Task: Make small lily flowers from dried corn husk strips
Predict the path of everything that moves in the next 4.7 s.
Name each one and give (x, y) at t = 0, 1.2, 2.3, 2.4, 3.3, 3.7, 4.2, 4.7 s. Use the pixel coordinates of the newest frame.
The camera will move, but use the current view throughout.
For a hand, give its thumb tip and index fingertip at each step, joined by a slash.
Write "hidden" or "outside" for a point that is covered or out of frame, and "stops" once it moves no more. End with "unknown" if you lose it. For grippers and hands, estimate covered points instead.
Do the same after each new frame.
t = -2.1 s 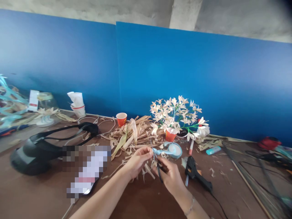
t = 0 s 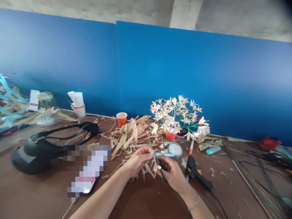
small corn husk lily: (156, 164) (145, 163) (140, 170) (140, 170) (139, 171) (138, 170) (142, 171) (148, 169)
left hand: (154, 155)/(153, 156) (153, 151)/(153, 153) (153, 159)/(151, 161) (153, 159)/(151, 161) (152, 160)/(150, 162) (152, 160)/(150, 162) (151, 158)/(150, 160) (149, 152)/(147, 155)
right hand: (156, 170)/(155, 159) (157, 170)/(157, 161) (156, 173)/(157, 170) (156, 173)/(157, 171) (156, 173)/(156, 173) (154, 173)/(154, 172) (156, 169)/(158, 162) (158, 173)/(159, 165)

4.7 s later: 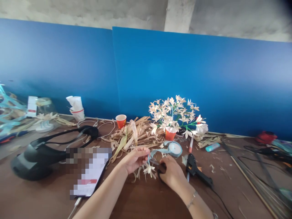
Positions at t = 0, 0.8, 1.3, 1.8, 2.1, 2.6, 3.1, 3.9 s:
black-handled scissors: (160, 168) (154, 174) stops
small corn husk lily: (149, 168) (162, 155) (160, 149) (158, 146) stops
left hand: (150, 152)/(147, 155) (158, 156)/(157, 154) (157, 153)/(156, 155) (158, 154)/(157, 156) (159, 156)/(157, 158) (159, 160)/(158, 162) stops
right hand: (160, 173)/(160, 165) (164, 158)/(164, 158) (165, 158)/(163, 151) (162, 158)/(161, 158) (163, 157)/(163, 164) (160, 161)/(159, 163) stops

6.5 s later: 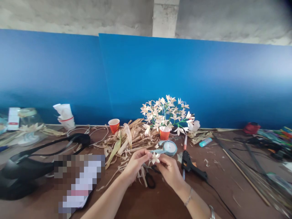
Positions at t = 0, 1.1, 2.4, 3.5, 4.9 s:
small corn husk lily: hidden (147, 147) (144, 150) (138, 142) (138, 143)
left hand: (151, 153)/(151, 159) (151, 165)/(154, 167) (142, 152)/(145, 150) (141, 146)/(141, 147) (140, 146)/(140, 148)
right hand: (155, 161)/(153, 164) (153, 149)/(151, 151) (163, 144)/(162, 145) (159, 148)/(158, 152) (159, 151)/(158, 152)

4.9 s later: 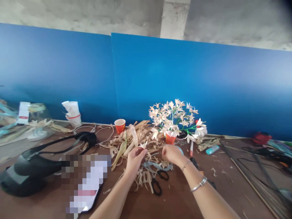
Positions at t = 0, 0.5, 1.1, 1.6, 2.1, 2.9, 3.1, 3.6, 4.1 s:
black-handled scissors: (156, 179) (156, 179) (156, 179) (155, 182) (158, 174) (162, 170) (160, 171) stops
small corn husk lily: (144, 146) (143, 146) (148, 150) (146, 148) (141, 147) (144, 153) (146, 152) stops
left hand: (147, 149)/(146, 151) (147, 149)/(146, 152) (153, 154)/(155, 158) (150, 152)/(150, 157) (145, 151)/(146, 152) (147, 158)/(147, 161) (148, 157)/(149, 159) stops
right hand: (165, 155)/(163, 157) (163, 149)/(163, 149) (159, 146)/(161, 147) (162, 185)/(157, 173) (167, 178)/(159, 173) (155, 169)/(156, 167) (154, 172)/(156, 169) (154, 172)/(155, 168) (154, 171)/(154, 172)

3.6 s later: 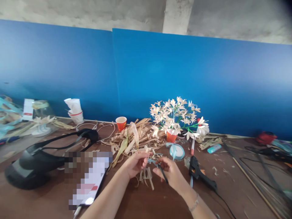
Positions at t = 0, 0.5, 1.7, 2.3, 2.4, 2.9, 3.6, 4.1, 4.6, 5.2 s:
black-handled scissors: (161, 169) (160, 170) (159, 171) (165, 182) (161, 184) (156, 182) (156, 185) (156, 185) (156, 180) (166, 181)
small corn husk lily: (147, 150) (148, 150) (149, 152) (140, 145) (140, 145) (146, 150) (150, 152) (151, 151) (143, 145) (137, 142)
left hand: (149, 154)/(151, 154) (150, 156)/(151, 156) (149, 158)/(150, 157) (142, 149)/(143, 148) (142, 150)/(144, 149) (148, 156)/(150, 157) (150, 156)/(153, 158) (152, 156)/(152, 160) (147, 151)/(149, 151) (142, 145)/(143, 150)
right hand: (154, 170)/(156, 166) (155, 169)/(155, 169) (155, 169)/(154, 168) (163, 187)/(165, 179) (161, 194)/(164, 182) (161, 198)/(159, 181) (158, 159)/(156, 161) (163, 158)/(160, 155) (165, 187)/(159, 179) (162, 190)/(160, 177)

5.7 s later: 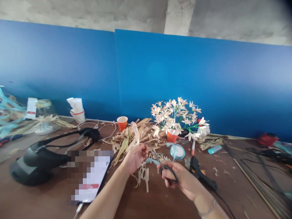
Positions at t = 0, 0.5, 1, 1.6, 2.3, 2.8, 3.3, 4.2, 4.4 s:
black-handled scissors: (163, 167) (158, 162) (158, 161) (159, 163) (159, 164) (159, 165) (159, 165) (160, 174) (155, 179)
small corn husk lily: (138, 144) (141, 146) (143, 148) (147, 152) (146, 153) (146, 152) (146, 153) (140, 149) (142, 149)
left hand: (144, 146)/(143, 147) (148, 149)/(147, 153) (150, 149)/(148, 153) (154, 156)/(150, 161) (152, 160)/(150, 163) (152, 160)/(149, 164) (152, 161)/(149, 165) (146, 152)/(143, 158) (148, 151)/(146, 157)
right hand: (163, 172)/(159, 168) (157, 163)/(154, 163) (159, 162)/(156, 162) (158, 162)/(159, 163) (157, 165)/(158, 165) (155, 167)/(157, 167) (156, 167)/(157, 168) (156, 176)/(162, 173) (153, 185)/(157, 177)

